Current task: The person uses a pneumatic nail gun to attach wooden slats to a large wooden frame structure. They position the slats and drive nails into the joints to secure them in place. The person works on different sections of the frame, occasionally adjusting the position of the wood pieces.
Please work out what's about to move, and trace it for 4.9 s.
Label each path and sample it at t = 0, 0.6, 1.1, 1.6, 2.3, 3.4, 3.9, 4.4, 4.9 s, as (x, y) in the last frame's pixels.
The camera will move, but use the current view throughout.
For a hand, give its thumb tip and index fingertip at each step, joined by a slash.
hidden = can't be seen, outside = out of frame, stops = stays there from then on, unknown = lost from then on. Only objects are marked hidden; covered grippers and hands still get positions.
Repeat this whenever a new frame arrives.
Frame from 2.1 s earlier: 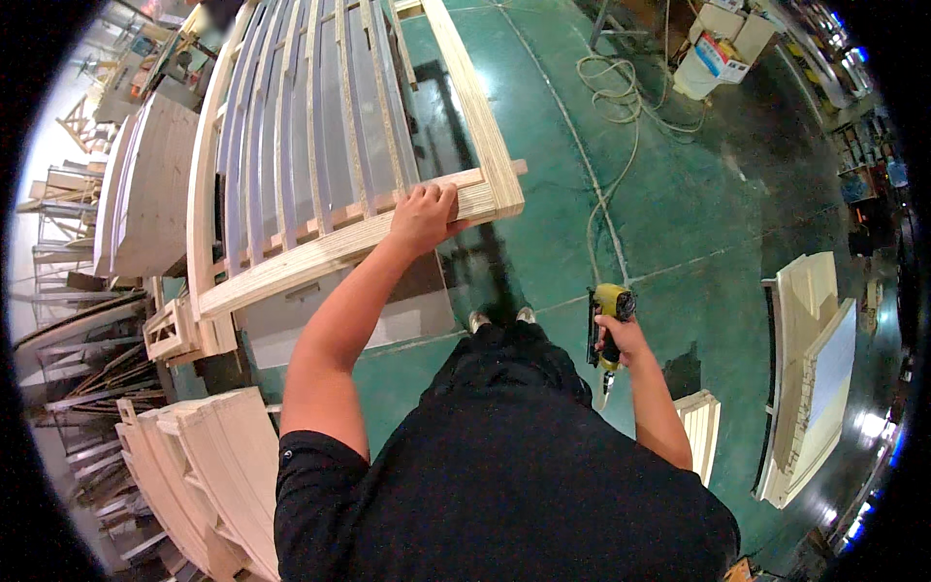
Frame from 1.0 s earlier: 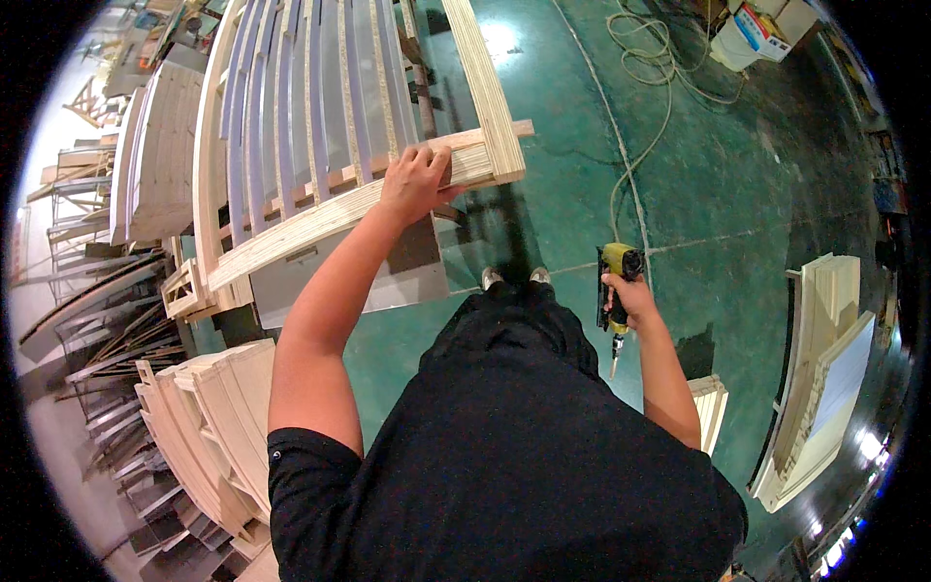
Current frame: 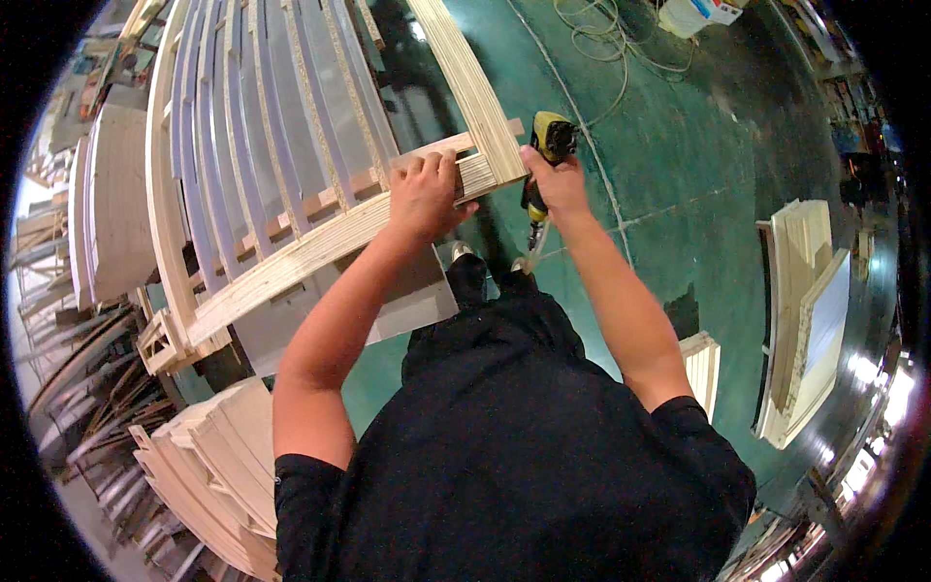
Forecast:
yellow and black pneumatic nail gun: (550, 143) (540, 150) (539, 152) (541, 152) (544, 154) (553, 164) (551, 199) (540, 204) (542, 204)
left hand: (466, 205)/(449, 158) (458, 204)/(451, 163) (460, 206)/(453, 168) (460, 201)/(454, 166) (461, 200)/(452, 169) (461, 187)/(512, 126) (472, 194)/(512, 132) stops
right hand: (527, 151)/(534, 153) (509, 163)/(523, 153) (509, 164)/(525, 155) (512, 162)/(526, 152) (512, 161)/(526, 156) (520, 170)/(535, 168) (533, 228)/(544, 208) (522, 229)/(522, 207) (522, 232)/(529, 218)

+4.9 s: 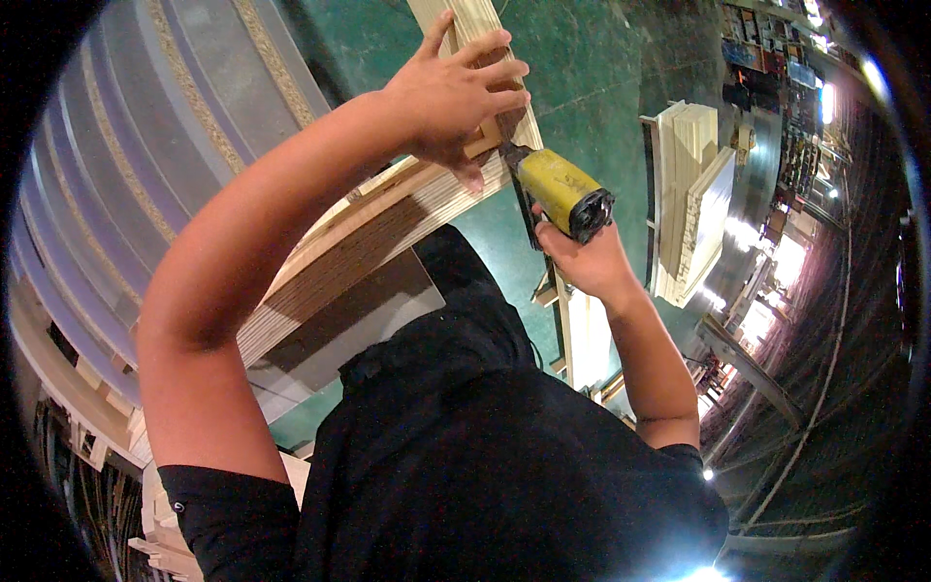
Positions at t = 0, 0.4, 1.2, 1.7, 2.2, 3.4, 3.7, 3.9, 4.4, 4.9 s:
yellow and black pneumatic nail gun: (559, 194) (555, 203) (488, 298) (335, 420) (219, 481) (202, 448) (192, 458) (187, 463) (182, 475) (171, 443)
left hand: (462, 177)/(525, 97) (458, 180)/(521, 98) (386, 319)/(384, 299) (144, 438)/(107, 433) (157, 423)/(117, 424) (154, 428)/(128, 421) (153, 428)/(128, 421) (152, 429)/(127, 423) (123, 434)/(119, 432) (114, 423)/(144, 430)
right hand: (541, 228)/(539, 205) (533, 235)/(536, 213) (476, 328)/(479, 304) (335, 440)/(320, 409) (228, 494)/(215, 472) (209, 473)/(205, 440) (201, 481)/(190, 449) (196, 484)/(184, 453) (186, 493)/(171, 454) (180, 460)/(156, 418)

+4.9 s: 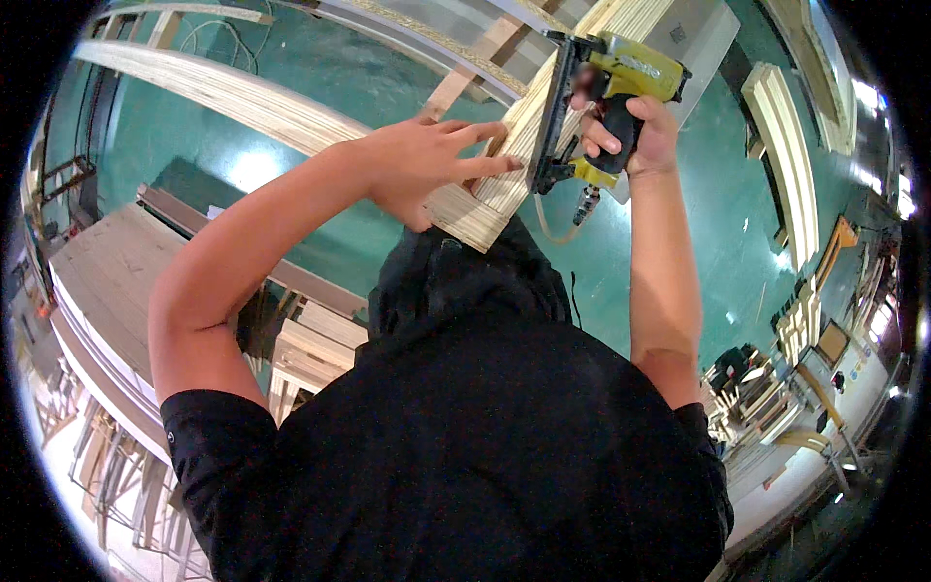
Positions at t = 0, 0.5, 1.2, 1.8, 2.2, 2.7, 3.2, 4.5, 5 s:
yellow and black pneumatic nail gun: (618, 87) (618, 84) (539, 260) (546, 238) (650, 214) (550, 243) (546, 237) (691, 276) (748, 204)
left hand: (420, 213)/(517, 158) (425, 205)/(521, 164) (424, 209)/(523, 169) (430, 211)/(527, 163) (427, 213)/(520, 165) (420, 210)/(524, 164) (420, 216)/(525, 166) (426, 196)/(416, 163) (647, 26)/outside
right hand: (642, 101)/(581, 73) (638, 97)/(579, 80) (554, 285)/(538, 237) (539, 285)/(534, 215) (611, 259)/(620, 195) (545, 288)/(540, 217) (534, 285)/(538, 216) (687, 298)/(693, 272) (745, 220)/(746, 199)

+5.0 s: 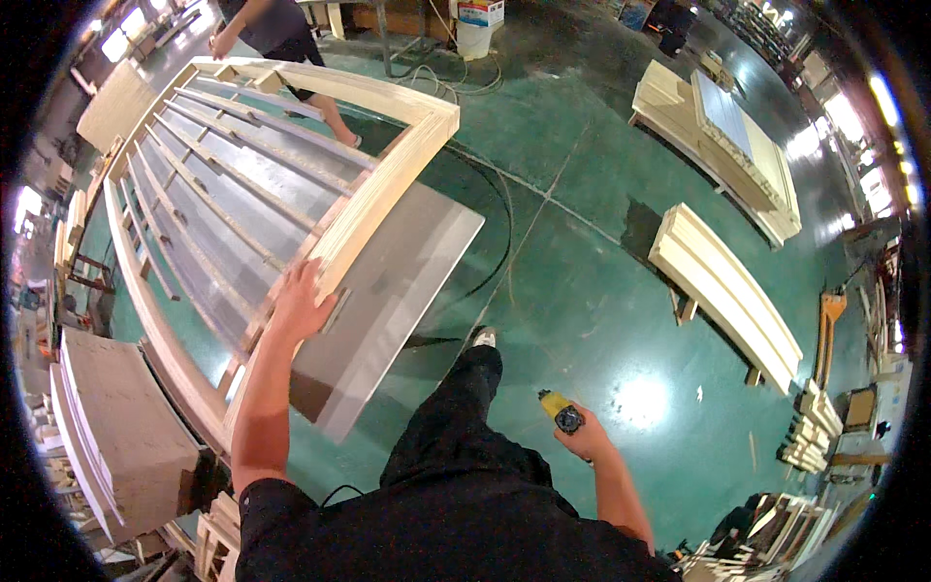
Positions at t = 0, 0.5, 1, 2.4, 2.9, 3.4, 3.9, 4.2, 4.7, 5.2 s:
yellow and black pneumatic nail gun: (560, 412) (601, 262) (486, 125) (476, 112) (480, 112) (489, 121) (582, 188) (601, 170) (522, 109) (434, 47)
left hand: (329, 297)/(318, 258) (418, 138)/(428, 154) (417, 136)/(402, 133) (425, 154)/(419, 141) (422, 151)/(416, 140) (423, 150)/(419, 142) (439, 142)/(420, 150) (435, 151)/(410, 167) (401, 60)/(396, 73) (309, 51)/(304, 58)
right hand: (553, 432)/(562, 406) (600, 276)/(599, 265) (488, 140)/(486, 126) (472, 130)/(477, 128) (481, 130)/(473, 126) (484, 142)/(489, 132) (587, 190)/(579, 189) (605, 179)/(608, 181) (525, 114)/(528, 116) (441, 49)/(444, 49)

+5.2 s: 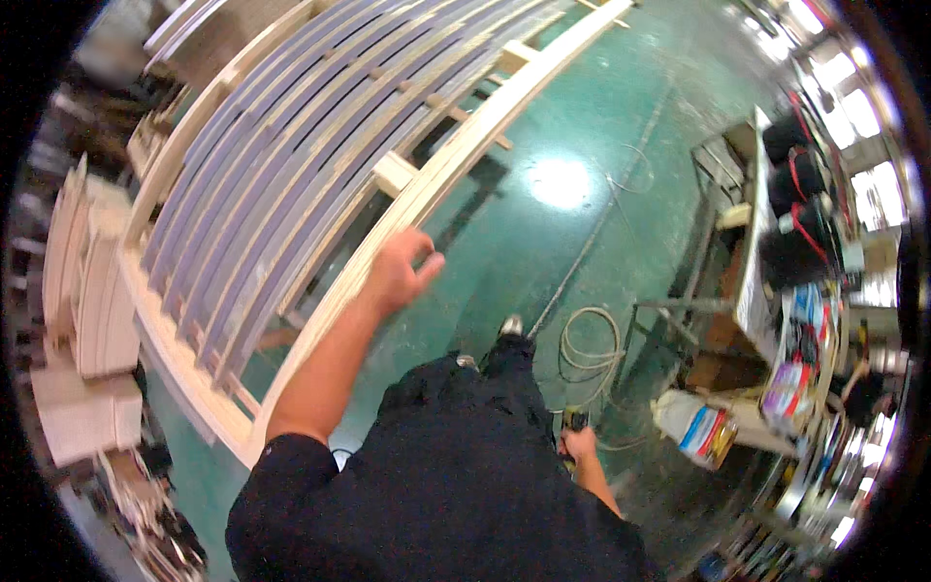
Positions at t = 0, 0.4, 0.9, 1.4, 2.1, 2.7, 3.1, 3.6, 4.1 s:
yellow and black pneumatic nail gun: (575, 422) (604, 259) (539, 158) (466, 146) (432, 165) (427, 166) (428, 163) (438, 160) (491, 111)
left hand: (441, 262)/(427, 252) (416, 233)/(389, 173) (401, 206)/(389, 169) (366, 209)/(381, 177) (423, 226)/(384, 167) (426, 226)/(384, 163) (425, 226)/(384, 164) (424, 226)/(383, 166) (424, 212)/(384, 168)
right hand: (565, 432)/(564, 437) (605, 273)/(608, 267) (552, 175)/(541, 167) (490, 140)/(460, 142) (452, 153)/(423, 162) (446, 160)/(419, 164) (445, 157)/(420, 160) (460, 154)/(430, 156) (515, 113)/(486, 117)

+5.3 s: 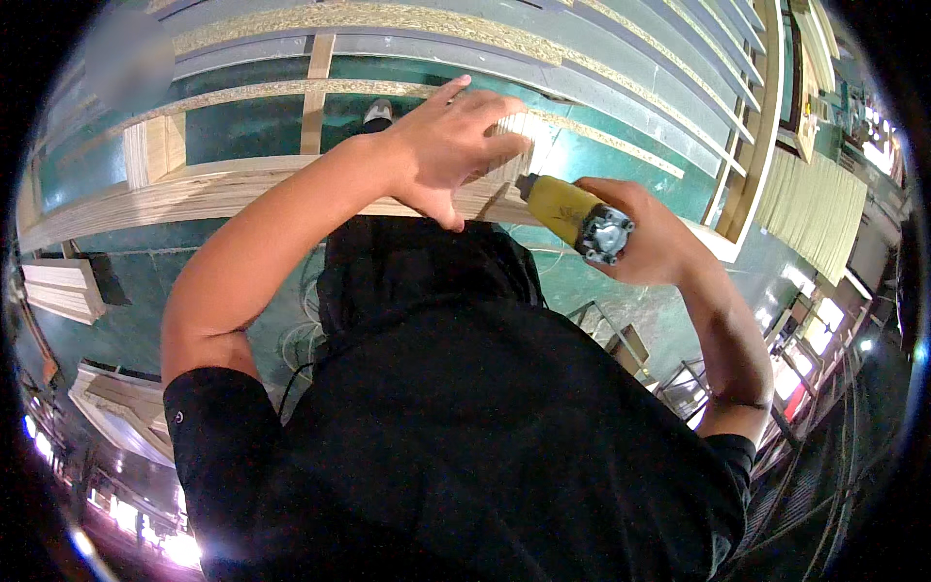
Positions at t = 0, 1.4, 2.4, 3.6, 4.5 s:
yellow and black pneumatic nail gun: (575, 217) (554, 215) (581, 264) (403, 368) (414, 363)
left hand: (451, 209)/(526, 141) (457, 205)/(525, 139) (488, 178)/(508, 132) (497, 184)/(494, 167) (490, 375)/(472, 363)
right hand: (587, 250)/(573, 199) (573, 248)/(551, 207) (579, 302)/(577, 259) (392, 369)/(398, 368) (405, 365)/(412, 361)

